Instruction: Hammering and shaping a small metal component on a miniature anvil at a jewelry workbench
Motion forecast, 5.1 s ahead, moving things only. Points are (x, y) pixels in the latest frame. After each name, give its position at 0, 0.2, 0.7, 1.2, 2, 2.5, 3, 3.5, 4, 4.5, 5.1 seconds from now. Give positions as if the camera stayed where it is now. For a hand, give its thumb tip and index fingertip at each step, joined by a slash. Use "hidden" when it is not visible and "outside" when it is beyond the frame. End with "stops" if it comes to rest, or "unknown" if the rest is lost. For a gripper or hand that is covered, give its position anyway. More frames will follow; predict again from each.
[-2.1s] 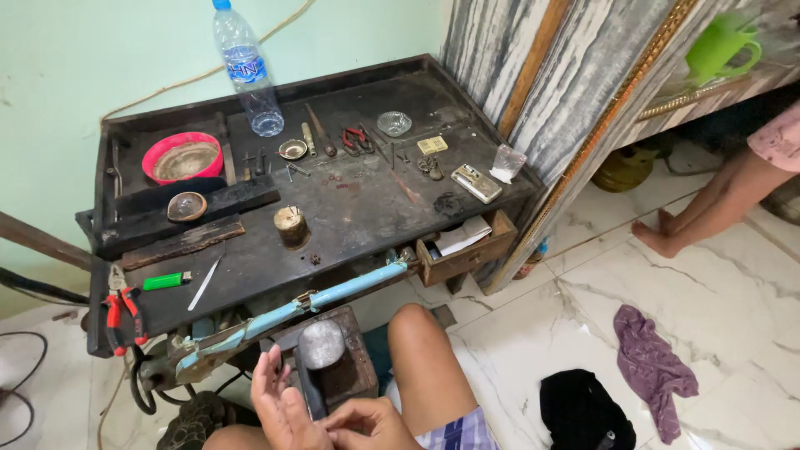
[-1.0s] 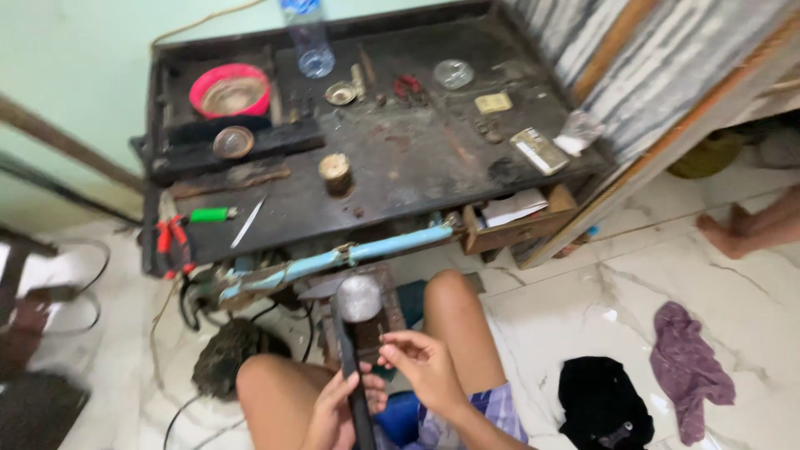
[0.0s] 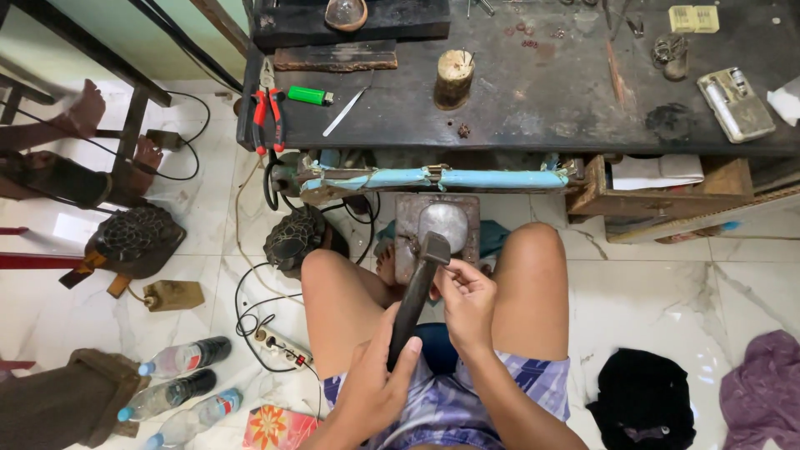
dark-handled steel hammer: (419, 288) (420, 275) (426, 264) (431, 274) (422, 296) (428, 282) (425, 270) (414, 278) (391, 337) (426, 279) (398, 328)
left hand: (415, 342)/(409, 303) (414, 331)/(410, 298) (418, 329)/(411, 295) (424, 345)/(415, 341) (433, 371)/(400, 345) (435, 353)/(424, 349) (427, 344)/(418, 351) (425, 354)/(413, 350) (426, 354)/(411, 337) (426, 349)/(416, 349) (427, 376)/(393, 369)
right hand: (437, 266)/(430, 269) (437, 268)/(430, 271) (435, 274)/(420, 265) (436, 273)/(427, 277) (433, 269)/(425, 280) (436, 271)/(423, 275) (438, 271)/(428, 278) (439, 269)/(433, 279) (437, 274)/(434, 282) (434, 274)/(417, 286) (436, 273)/(433, 279)

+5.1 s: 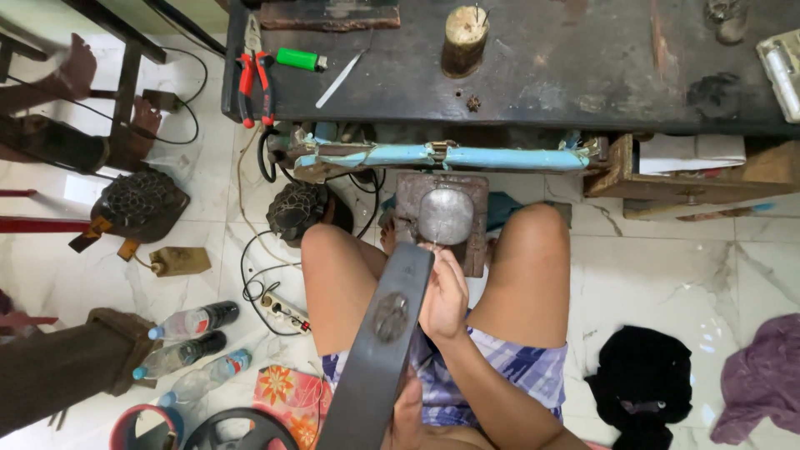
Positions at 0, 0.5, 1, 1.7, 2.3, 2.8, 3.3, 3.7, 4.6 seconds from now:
dark-handled steel hammer: (378, 350) (416, 282) (414, 284) (419, 286) (416, 290) (407, 279) (389, 322) (409, 299) (413, 296)
left hand: (418, 371)/(384, 361) (420, 348)/(402, 348) (419, 345)/(398, 339) (423, 339)/(409, 342) (416, 350)/(403, 346) (413, 337)/(406, 328) (417, 356)/(409, 350) (419, 348)/(411, 324) (416, 349)/(404, 340)
right hand: (435, 258)/(432, 265) (434, 260)/(426, 263) (435, 257)/(432, 272) (434, 259)/(421, 265) (435, 259)/(423, 265) (436, 260)/(423, 258) (437, 264)/(425, 262) (437, 267)/(423, 255) (428, 269)/(415, 265)

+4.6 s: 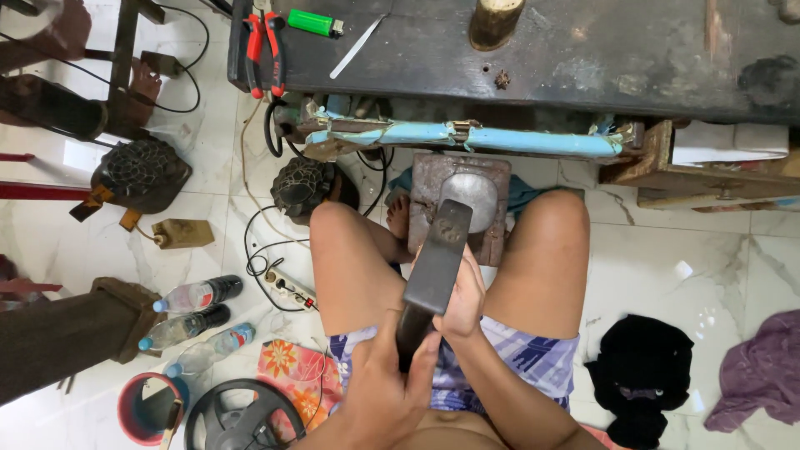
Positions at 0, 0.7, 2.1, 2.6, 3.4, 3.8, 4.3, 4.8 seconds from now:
dark-handled steel hammer: (430, 285) (408, 325) (433, 265) (407, 262) (409, 264) (407, 267) (424, 274) (438, 267)
left hand: (433, 340)/(419, 329) (433, 360)/(414, 353) (430, 314)/(417, 313) (409, 298)/(397, 299) (412, 299)/(397, 300) (410, 302)/(399, 301) (417, 328)/(416, 304) (433, 318)/(422, 303)
right hand: (446, 257)/(432, 253) (453, 252)/(440, 246) (456, 246)/(449, 253) (469, 240)/(468, 255) (464, 256)/(490, 240) (459, 251)/(457, 245) (455, 253)/(462, 250) (455, 255)/(446, 256)

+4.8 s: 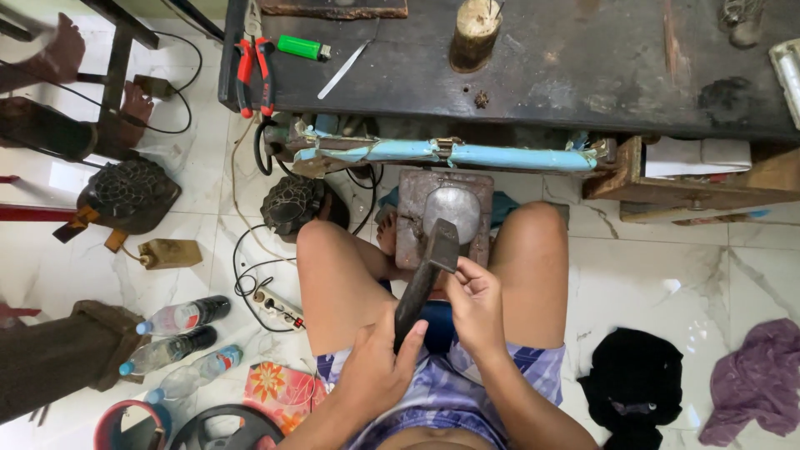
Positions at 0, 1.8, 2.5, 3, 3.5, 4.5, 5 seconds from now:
dark-handled steel hammer: (424, 280) (337, 398) (402, 318) (405, 334) (425, 288) (428, 283) (424, 291)
left hand: (420, 331)/(409, 317) (396, 392)/(381, 388) (420, 358)/(408, 349) (411, 379)/(390, 377) (426, 340)/(413, 345) (427, 345)/(418, 341) (420, 353)/(413, 355)
right hand: (440, 268)/(432, 269) (438, 257)/(430, 272) (440, 258)/(435, 270) (444, 263)/(439, 277) (448, 260)/(438, 277) (444, 267)/(445, 284) (444, 273)/(443, 286)

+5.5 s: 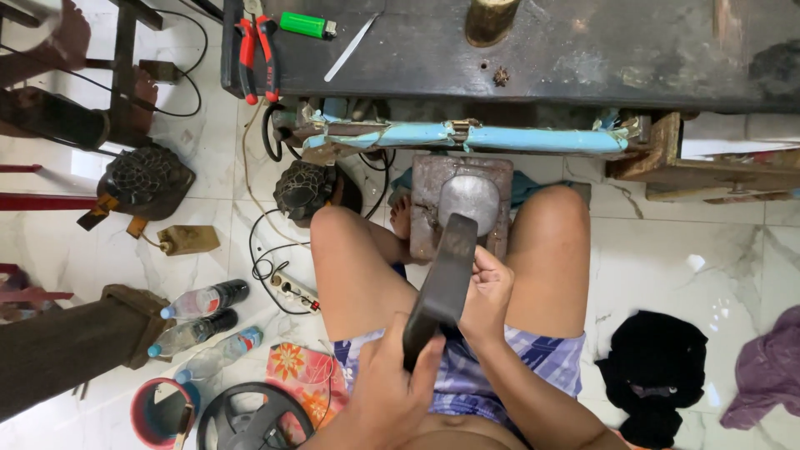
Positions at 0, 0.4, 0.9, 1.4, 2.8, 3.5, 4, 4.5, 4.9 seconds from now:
dark-handled steel hammer: (440, 290) (433, 269) (432, 275) (436, 267) (439, 274) (415, 273) (439, 270) (435, 272) (441, 281)
left hand: (431, 345)/(422, 340) (432, 322)/(420, 326) (433, 328)/(419, 334) (435, 326)/(424, 327) (435, 333)/(422, 329) (417, 332)/(407, 337) (435, 330)/(419, 328) (433, 334)/(422, 328) (438, 345)/(420, 343)
right hand: (455, 259)/(451, 272) (455, 257)/(456, 278) (453, 254)/(450, 269) (457, 251)/(455, 271) (453, 245)/(449, 258) (450, 242)/(448, 263) (459, 253)/(452, 253) (453, 248)/(463, 266) (454, 254)/(459, 267)

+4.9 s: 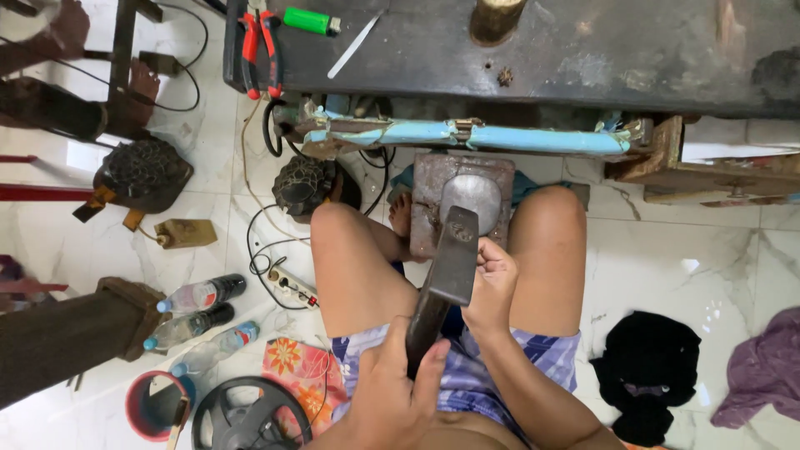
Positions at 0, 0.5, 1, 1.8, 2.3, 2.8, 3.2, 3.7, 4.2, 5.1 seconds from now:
dark-handled steel hammer: (444, 285) (437, 271) (436, 280) (441, 268) (440, 270) (439, 268) (399, 273) (404, 274) (403, 274) (440, 267)
left hand: (440, 349)/(422, 347) (439, 325)/(426, 327) (438, 337)/(422, 337) (439, 326)/(424, 329) (440, 323)/(428, 323) (436, 321)/(424, 320) (398, 303)/(389, 309) (397, 303)/(385, 304) (397, 301)/(389, 296) (440, 320)/(430, 295)
right hand: (457, 259)/(461, 271) (458, 256)/(460, 270) (456, 252)/(458, 272) (455, 257)/(461, 278) (457, 260)/(461, 280) (460, 257)/(462, 273) (459, 246)/(453, 256) (469, 245)/(460, 256) (468, 245)/(457, 254) (459, 253)/(455, 277)

